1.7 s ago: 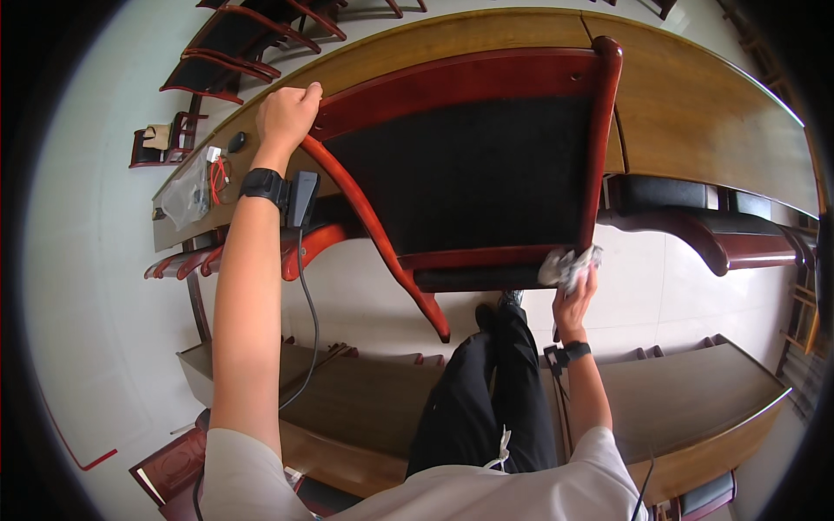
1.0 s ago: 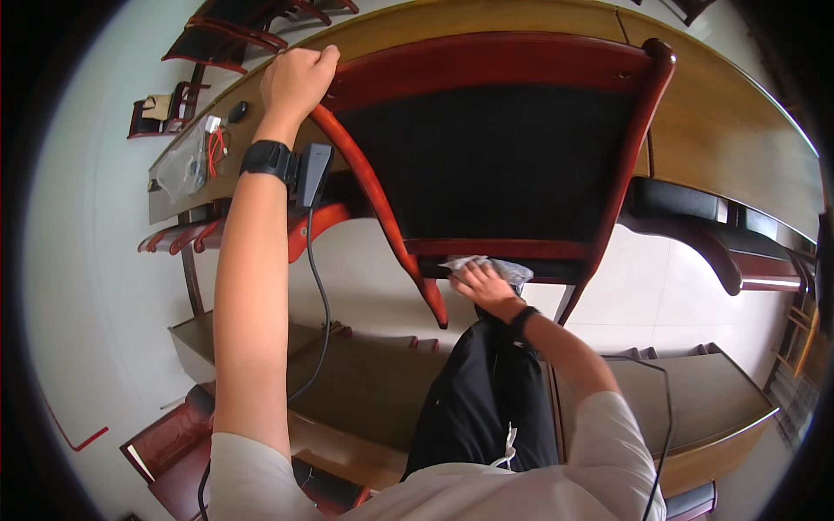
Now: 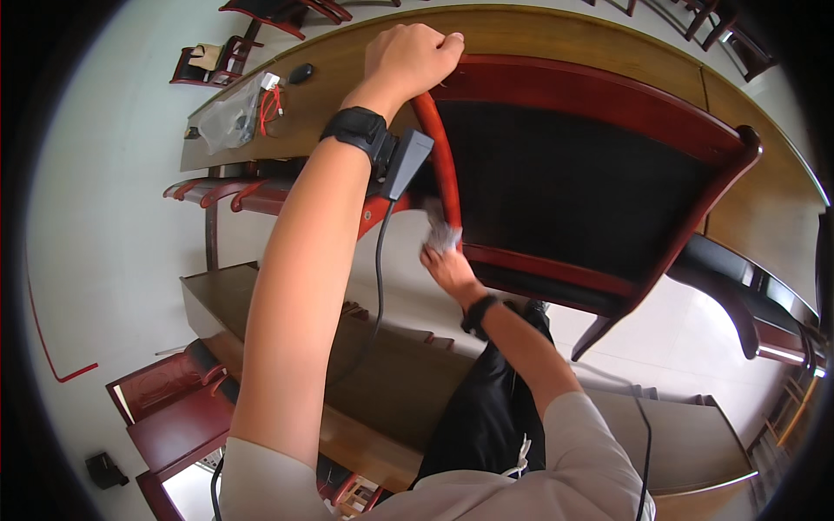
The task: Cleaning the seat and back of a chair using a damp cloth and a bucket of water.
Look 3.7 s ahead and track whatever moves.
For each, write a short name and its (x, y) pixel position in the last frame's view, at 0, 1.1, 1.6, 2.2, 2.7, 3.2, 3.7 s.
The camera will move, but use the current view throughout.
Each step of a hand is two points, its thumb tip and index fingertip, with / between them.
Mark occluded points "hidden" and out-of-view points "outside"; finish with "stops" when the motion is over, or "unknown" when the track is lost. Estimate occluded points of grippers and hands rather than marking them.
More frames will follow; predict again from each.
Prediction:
gray cleaning cloth: (440, 232) (604, 332) (711, 187) (609, 313) (614, 382) (594, 440) (577, 465)
red wooden chair with black padding: (567, 215) (560, 212) (554, 216) (555, 237) (529, 359) (486, 400) (476, 435)
left hand: (459, 39)/(435, 66) (457, 28)/(431, 49) (450, 41)/(427, 65) (448, 68)/(431, 92) (403, 283)/(398, 272) (407, 357)/(414, 364) (431, 378)/(430, 388)
right hand: (432, 261)/(427, 249) (601, 343)/(602, 329) (706, 191)/(742, 170) (614, 319)/(634, 298) (649, 360)/(622, 354) (637, 384)/(609, 385) (617, 424)/(608, 430)

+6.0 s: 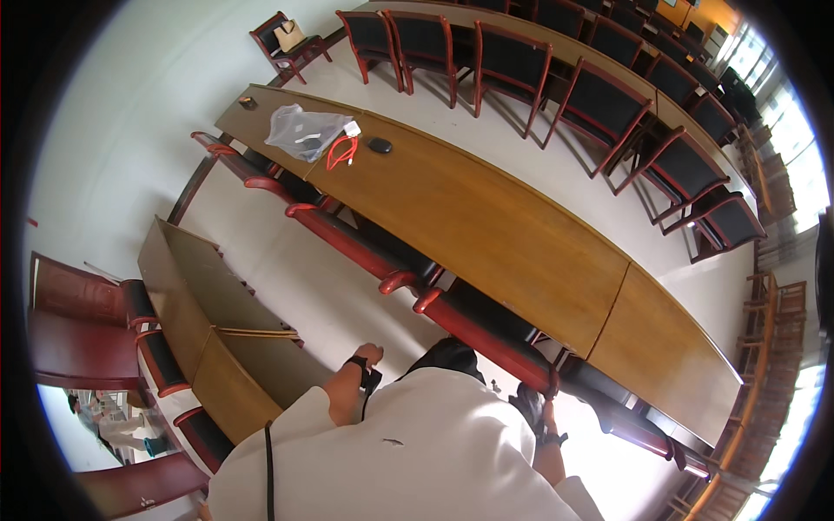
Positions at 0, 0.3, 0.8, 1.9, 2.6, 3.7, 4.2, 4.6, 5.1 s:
gray cleaning cloth: (528, 408) (520, 439) (483, 465) (427, 469) (359, 363) (342, 391) (344, 368) (352, 390) (336, 395)
red wooden chair with black padding: (358, 245) (358, 245) (340, 252) (326, 281) (315, 287) (280, 296) (290, 286) (280, 297) (270, 326)
left hand: (383, 338)/(381, 352) (390, 364)/(384, 368) (361, 225)/(363, 241) (338, 283)/(339, 287) (297, 287)/(274, 274) (272, 301)/(268, 314) (274, 286)/(266, 276) (271, 308)/(245, 303) (303, 356)/(276, 357)
right hand: (545, 409)/(535, 409) (529, 424)/(518, 426) (490, 449)/(482, 447) (437, 459)/(441, 466) (350, 341)/(385, 358) (342, 373)/(342, 377) (335, 352)/(348, 362) (344, 376)/(343, 379) (321, 384)/(336, 391)

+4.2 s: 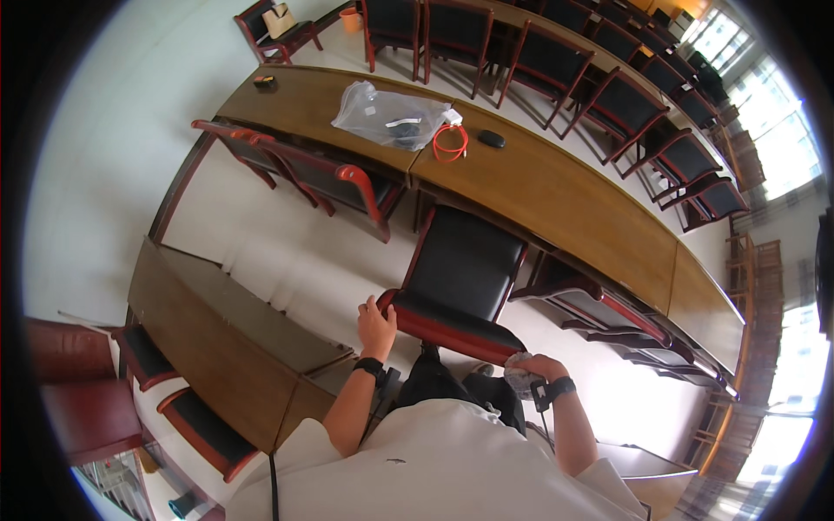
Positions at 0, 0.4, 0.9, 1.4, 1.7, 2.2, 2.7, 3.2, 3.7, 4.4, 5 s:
gray cleaning cloth: (520, 374) (505, 395) (501, 405) (500, 416) (505, 410) (468, 389) (469, 384) (458, 404) (464, 406) (426, 396) (399, 368)
red wooden chair with black padding: (453, 302) (454, 310) (446, 332) (442, 342) (442, 336) (442, 340) (442, 338) (435, 352) stops
left hand: (389, 305)/(371, 295) (393, 333)/(353, 335) (448, 378)/(407, 390) (457, 391)/(429, 389) (459, 390)/(450, 386) (451, 396)/(423, 403) (451, 403)/(421, 417) (440, 423)/(413, 430) (441, 433)/(414, 433) stops
right hand: (511, 361)/(514, 368) (494, 384)/(489, 388) (488, 400)/(493, 401) (482, 417)/(491, 412) (486, 413)/(492, 403) (470, 391)/(457, 373) (476, 402)/(459, 387) (468, 420)/(446, 402) (471, 425)/(452, 404) (431, 416)/(414, 402) (394, 381)/(383, 356)

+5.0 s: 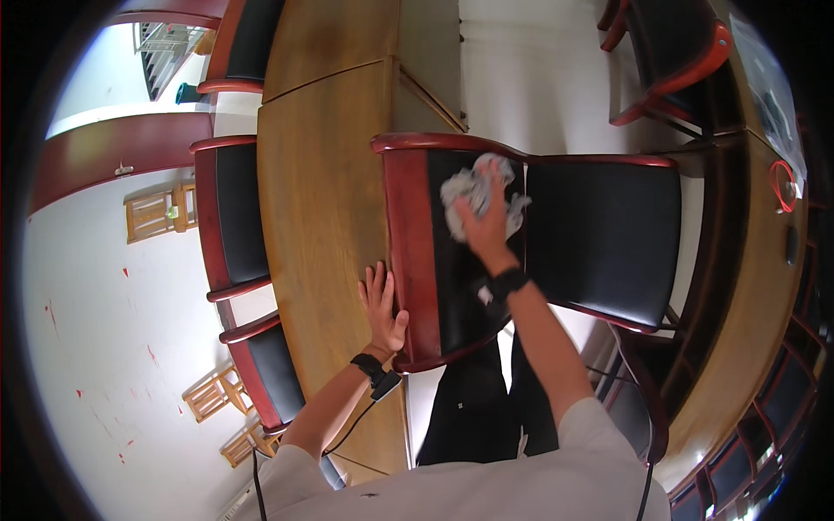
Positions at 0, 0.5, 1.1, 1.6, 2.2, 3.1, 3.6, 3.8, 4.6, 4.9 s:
gray cleaning cloth: (482, 198) (518, 286) (508, 146) (497, 318) (622, 174) (629, 317) (584, 243) (659, 232) (661, 190) (571, 176)
red wooden chair with black padding: (524, 241) (519, 236) (513, 231) (512, 233) (515, 231) (529, 233) (519, 232) (524, 233) (520, 227) (512, 223)
right hand: (460, 199)/(489, 166) (524, 276)/(522, 270) (507, 137)/(506, 134) (492, 312)/(501, 298) (619, 160)/(641, 155) (603, 310)/(626, 296) (575, 270)/(571, 242) (635, 253)/(646, 218) (639, 188)/(659, 163) (552, 191)/(554, 162)

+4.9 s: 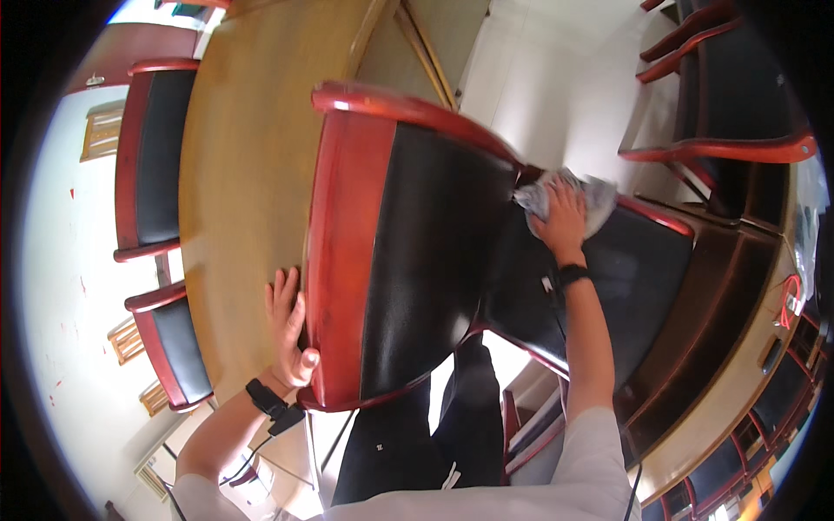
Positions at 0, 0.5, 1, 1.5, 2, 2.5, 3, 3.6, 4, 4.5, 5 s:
gray cleaning cloth: (567, 202) (569, 248) (572, 327) (599, 205) (514, 329) (371, 260) (434, 327) (566, 360) (570, 399) (588, 402) (537, 455)
red wooden chair with black padding: (489, 254) (482, 268) (488, 271) (495, 272) (482, 286) (452, 312) (486, 346) (658, 371) (665, 383) (681, 382) (677, 378)
left hand: (314, 352)/(301, 286) (317, 348)/(305, 285) (321, 348)/(308, 282) (312, 346)/(298, 277) (324, 347)/(310, 281) (337, 324)/(339, 279) (366, 310)/(384, 290) (559, 204)/(618, 227) (635, 209)/(653, 233) (652, 235)/(662, 266) (664, 278)/(680, 298)
right hand: (539, 211)/(553, 180) (555, 269)/(551, 236) (569, 348)/(557, 323) (560, 201)/(581, 176) (498, 332)/(516, 316) (334, 276)/(376, 221) (387, 325)/(429, 282) (510, 338)/(588, 311) (550, 365)/(597, 365) (615, 326)/(664, 331) (585, 381)/(620, 390)

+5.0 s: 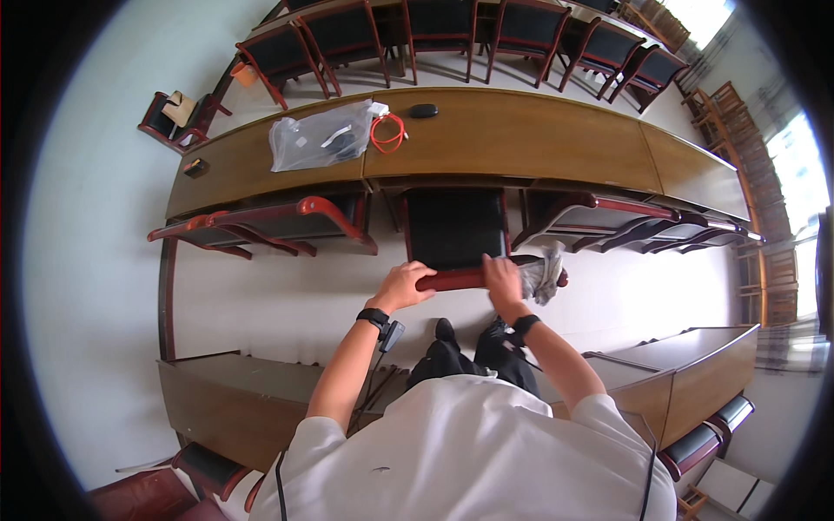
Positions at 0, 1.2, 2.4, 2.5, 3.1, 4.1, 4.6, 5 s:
gray cleaning cloth: (541, 275) (404, 289) (532, 303) (531, 303) (556, 279) (509, 284) (503, 210) (496, 190)
red wooden chair with black padding: (459, 254) (460, 250) (460, 250) (460, 250) (466, 249) (449, 275) (438, 234) (442, 233)
left hand: (427, 284)/(430, 268) (370, 319)/(365, 311) (516, 312)/(530, 296) (517, 313)/(533, 298) (430, 294)/(430, 262) (382, 265)/(408, 253) (395, 160)/(372, 184) (386, 154)/(375, 173)
right hand: (491, 276)/(488, 254) (433, 277)/(433, 269) (513, 328)/(532, 294) (509, 328)/(525, 294) (531, 289)/(536, 267) (503, 271)/(497, 260) (506, 187)/(500, 173) (507, 172)/(504, 158)

